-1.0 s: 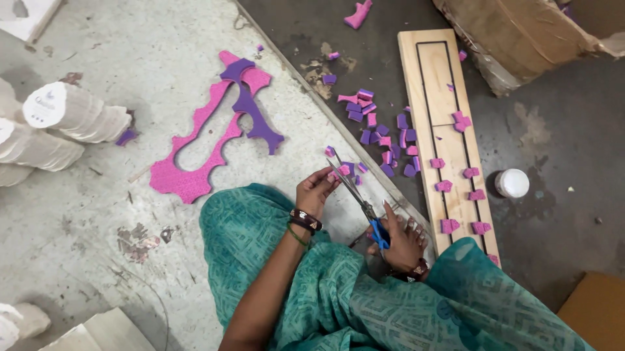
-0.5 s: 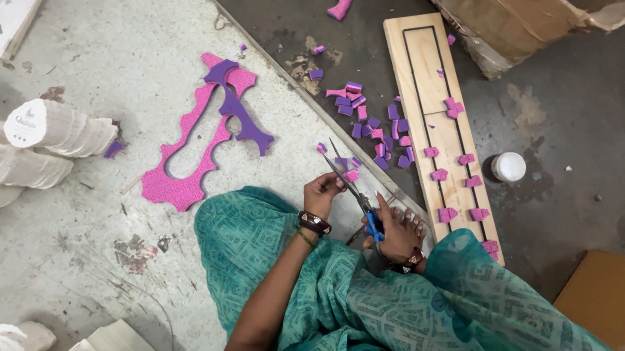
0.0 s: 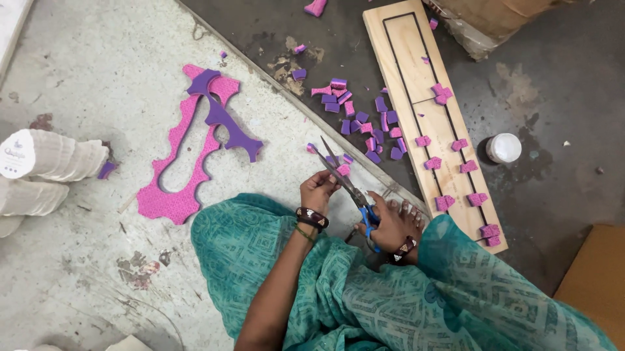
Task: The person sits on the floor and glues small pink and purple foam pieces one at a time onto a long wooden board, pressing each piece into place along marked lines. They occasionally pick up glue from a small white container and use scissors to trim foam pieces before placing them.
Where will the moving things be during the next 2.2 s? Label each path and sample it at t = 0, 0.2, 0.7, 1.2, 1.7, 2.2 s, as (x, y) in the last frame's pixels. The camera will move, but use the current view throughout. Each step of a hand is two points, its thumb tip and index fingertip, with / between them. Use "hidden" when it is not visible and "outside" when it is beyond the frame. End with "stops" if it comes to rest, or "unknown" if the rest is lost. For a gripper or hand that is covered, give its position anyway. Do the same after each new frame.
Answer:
blue-handled scissors: (359, 200) (355, 200) (378, 194) (395, 199) (391, 197) (390, 198)
left hand: (334, 177)/(335, 171) (325, 178)/(325, 170) (312, 163)/(316, 152) (326, 110)/(330, 100) (325, 114)/(329, 100) (327, 124)/(329, 119)
right hand: (358, 229)/(372, 195) (353, 225)/(365, 192) (369, 220)/(392, 191) (383, 222)/(407, 200) stops

